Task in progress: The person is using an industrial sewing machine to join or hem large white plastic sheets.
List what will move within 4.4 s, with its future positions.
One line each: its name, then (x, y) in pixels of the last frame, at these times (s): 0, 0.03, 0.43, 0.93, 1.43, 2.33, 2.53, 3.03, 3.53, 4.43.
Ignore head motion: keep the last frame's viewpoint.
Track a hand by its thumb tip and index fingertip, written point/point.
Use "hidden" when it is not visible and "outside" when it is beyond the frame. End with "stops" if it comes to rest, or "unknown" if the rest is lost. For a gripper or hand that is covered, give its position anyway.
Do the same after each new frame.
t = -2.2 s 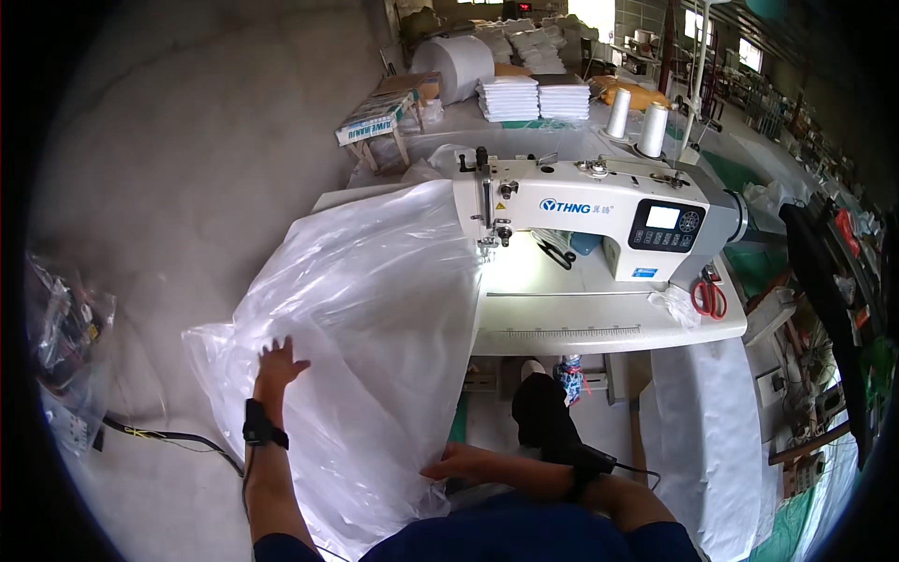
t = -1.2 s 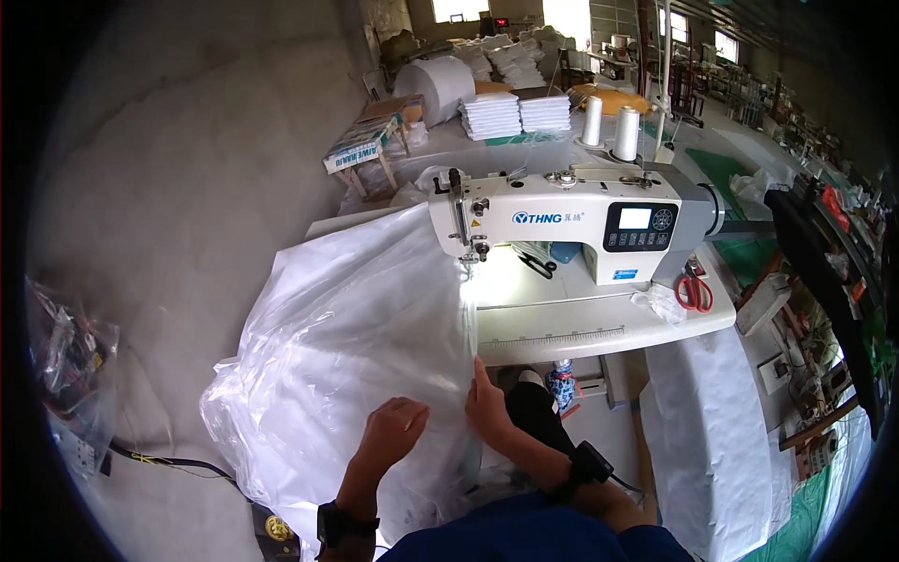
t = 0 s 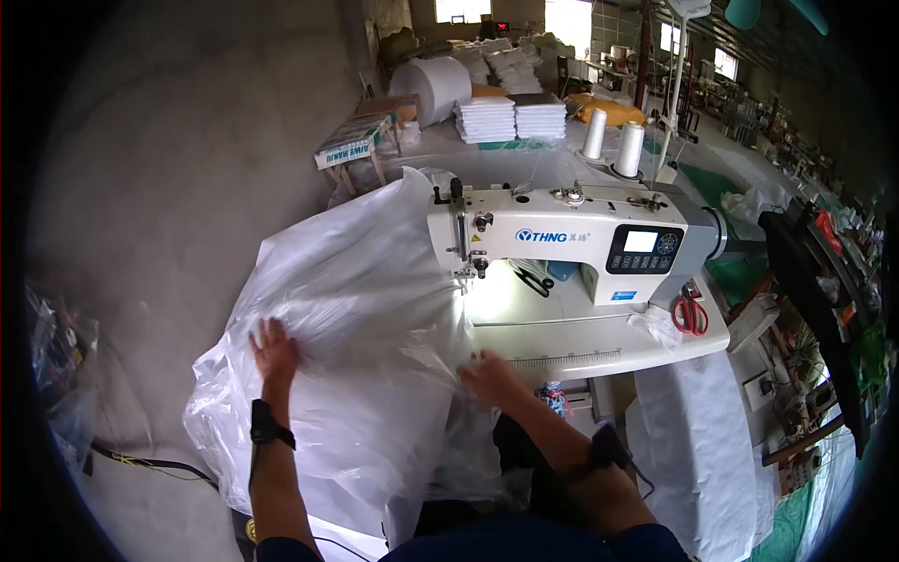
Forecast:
white sheet with clear plastic liner: (351, 351) (346, 354) (339, 362) (339, 361) (346, 352) (324, 354) (332, 360) (334, 392) (337, 379) (337, 372)
left hand: (288, 344)/(271, 326) (272, 348)/(254, 329) (292, 425)/(289, 421) (312, 398)/(313, 401) (231, 304)/(215, 289) (400, 439)/(392, 432) (416, 476)/(413, 473) (482, 523)/(471, 521) (440, 456)/(438, 454) (396, 439)/(387, 427)
right hand: (460, 385)/(458, 374) (456, 411)/(449, 400) (404, 484)/(389, 485) (354, 519)/(337, 525) (428, 481)/(422, 476) (440, 463)/(432, 462) (424, 437)/(416, 426) (461, 427)/(460, 414) (465, 428)/(456, 428) (467, 404)/(474, 373)

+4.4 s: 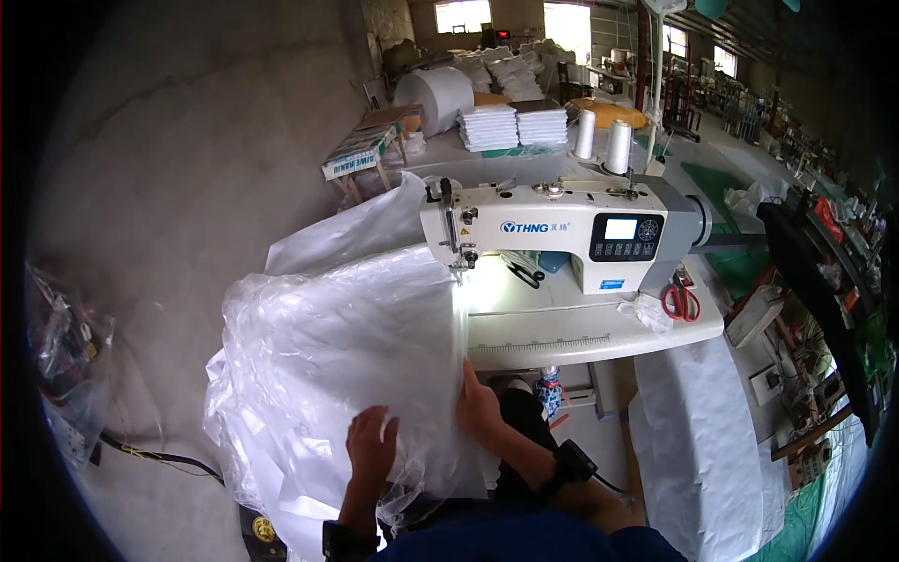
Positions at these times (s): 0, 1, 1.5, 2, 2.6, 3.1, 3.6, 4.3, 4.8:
white sheet with clear plastic liner: (340, 358) (344, 329) (340, 343) (351, 345) (341, 346) (331, 353) (341, 336) (343, 332) (348, 333)
left hand: (395, 422)/(386, 411) (355, 312)/(341, 305) (454, 407)/(450, 392) (425, 404)/(421, 391) (399, 415)/(382, 383) (395, 409)/(371, 372) (287, 352)/(291, 347) (354, 355)/(358, 340) (408, 416)/(399, 401)
right hand: (464, 390)/(470, 361) (466, 341)/(474, 328) (484, 376)/(479, 375) (449, 416)/(448, 421) (486, 343)/(478, 345) (469, 364)/(467, 366) (472, 315)/(467, 310) (489, 376)/(487, 371) (487, 389)/(492, 365)

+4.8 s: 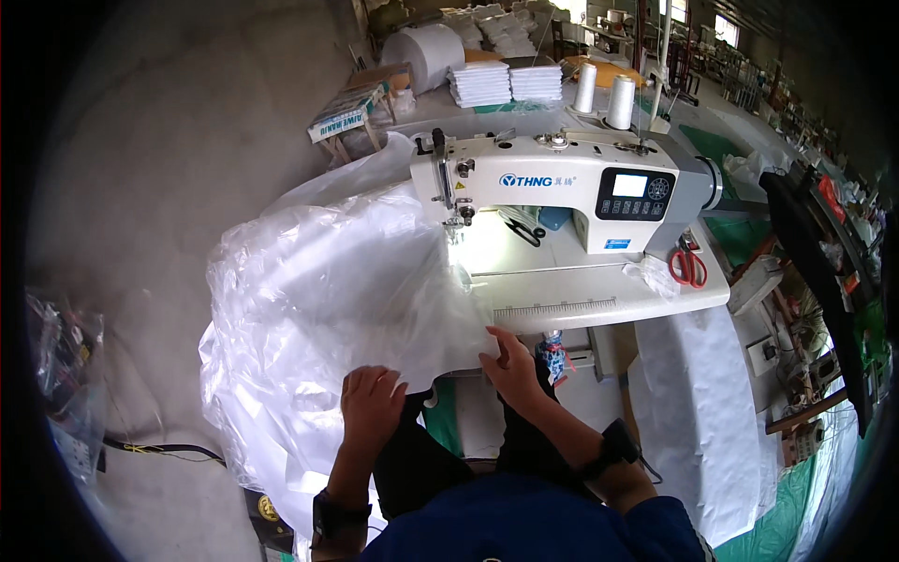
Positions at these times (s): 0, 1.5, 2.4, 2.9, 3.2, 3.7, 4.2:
left hand: (405, 389)/(395, 373) (480, 355)/(488, 337) (390, 400)/(389, 393) (468, 369)/(458, 343) (425, 356)/(429, 345) (457, 351)/(458, 331) (482, 368)/(483, 352)
right hand: (487, 356)/(492, 330) (482, 354)/(482, 340) (487, 331)/(482, 333) (488, 331)/(475, 334) (493, 341)/(496, 322) (387, 404)/(381, 403) (473, 338)/(470, 339)

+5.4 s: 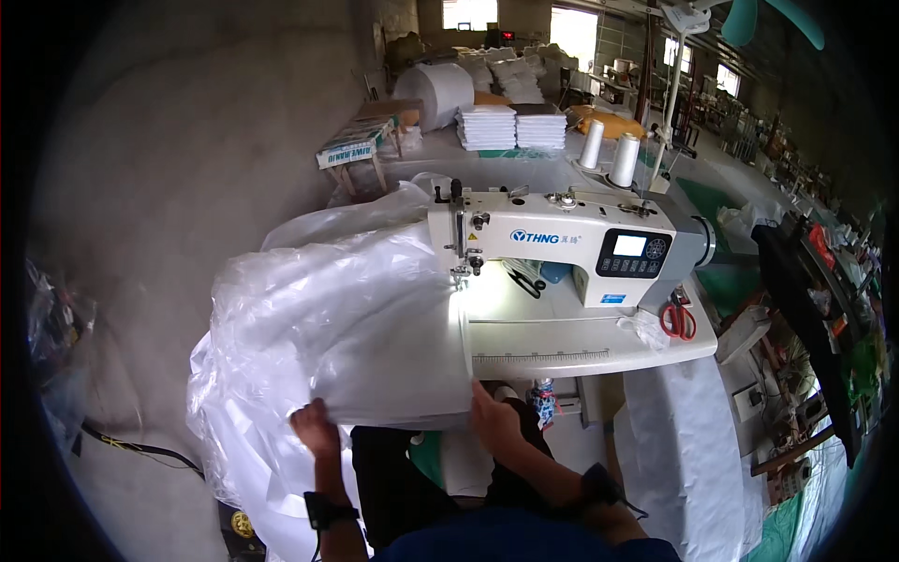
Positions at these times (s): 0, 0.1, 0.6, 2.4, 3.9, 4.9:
white sheet with clear plastic liner: (334, 337) (329, 333) (331, 311) (356, 352) (323, 377) (305, 373)
left hand: (332, 413)/(332, 406) (286, 408)/(284, 396) (299, 358)/(299, 344) (278, 349)/(241, 332) (287, 321)/(269, 309) (393, 303)/(393, 301)
right hand: (477, 398)/(479, 375) (458, 413)/(461, 388) (458, 365)/(462, 355) (564, 388)/(546, 383) (394, 481)/(391, 485) (360, 299)/(352, 290)

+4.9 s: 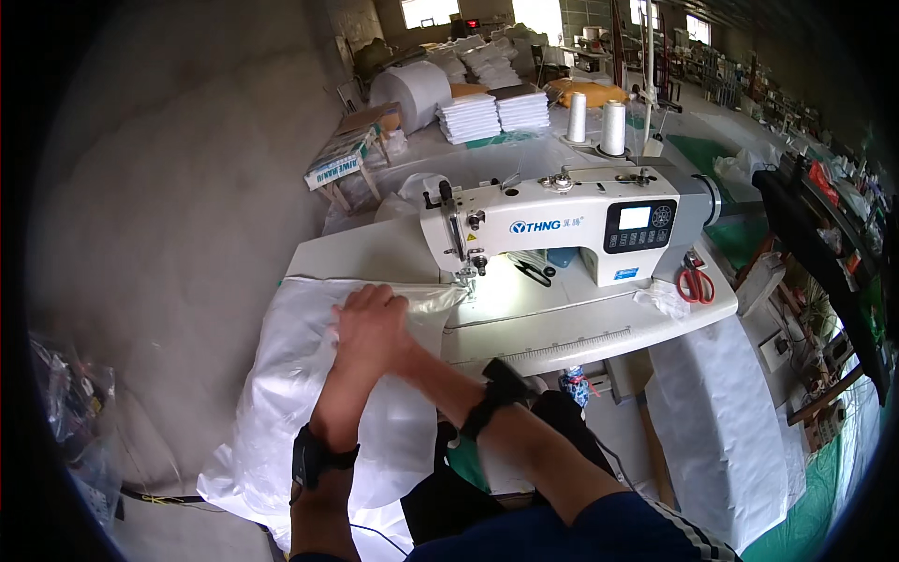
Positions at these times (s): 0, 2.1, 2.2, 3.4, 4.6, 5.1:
white sheet with clear plastic liner: (330, 400) (364, 318) (370, 318) (421, 302) (434, 364) (434, 364)
white woven plastic sheet: (719, 421) (720, 416) (724, 413) (726, 414) (731, 415) (624, 413)
crumpled white woven plastic sheet: hidden hidden hidden hidden (781, 486) (706, 433)
left hand: (404, 318)/(403, 316) (425, 321)/(418, 304) (405, 320)/(398, 304) (429, 316)/(414, 299) (635, 336)/(636, 334) (415, 334)/(423, 309)
right hand: (373, 317)/(364, 310) (737, 523)/(735, 527) (734, 512)/(730, 517) (760, 499)/(756, 503) (724, 455)/(775, 442) (717, 412)/(717, 405)

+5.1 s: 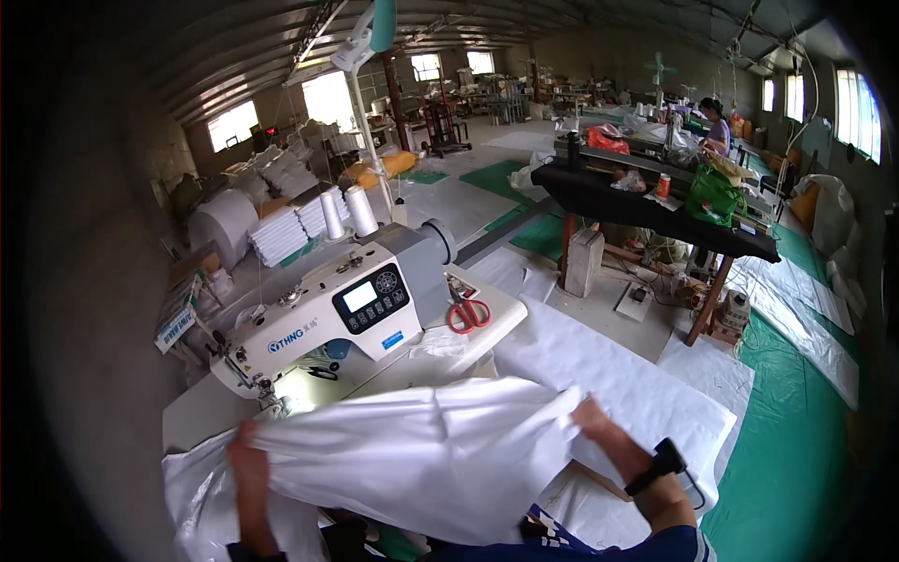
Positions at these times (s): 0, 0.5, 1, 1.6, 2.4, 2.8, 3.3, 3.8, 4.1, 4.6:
white woven plastic sheet: (421, 457) (220, 485) (296, 544) (265, 539) (224, 519) (226, 516) (229, 524) (234, 539) (257, 542) (271, 538)
crumpled white woven plastic sheet: (534, 436) (611, 391) (578, 380) stops
right hand: (577, 399)/(574, 392) (700, 349)/(711, 331) (570, 449)/(580, 436) (329, 477)/(337, 497) (265, 457)/(272, 466) (270, 466)/(273, 475) (289, 505)/(293, 509) (290, 536)/(295, 535) (351, 536)/(351, 540) (373, 539)/(380, 539)

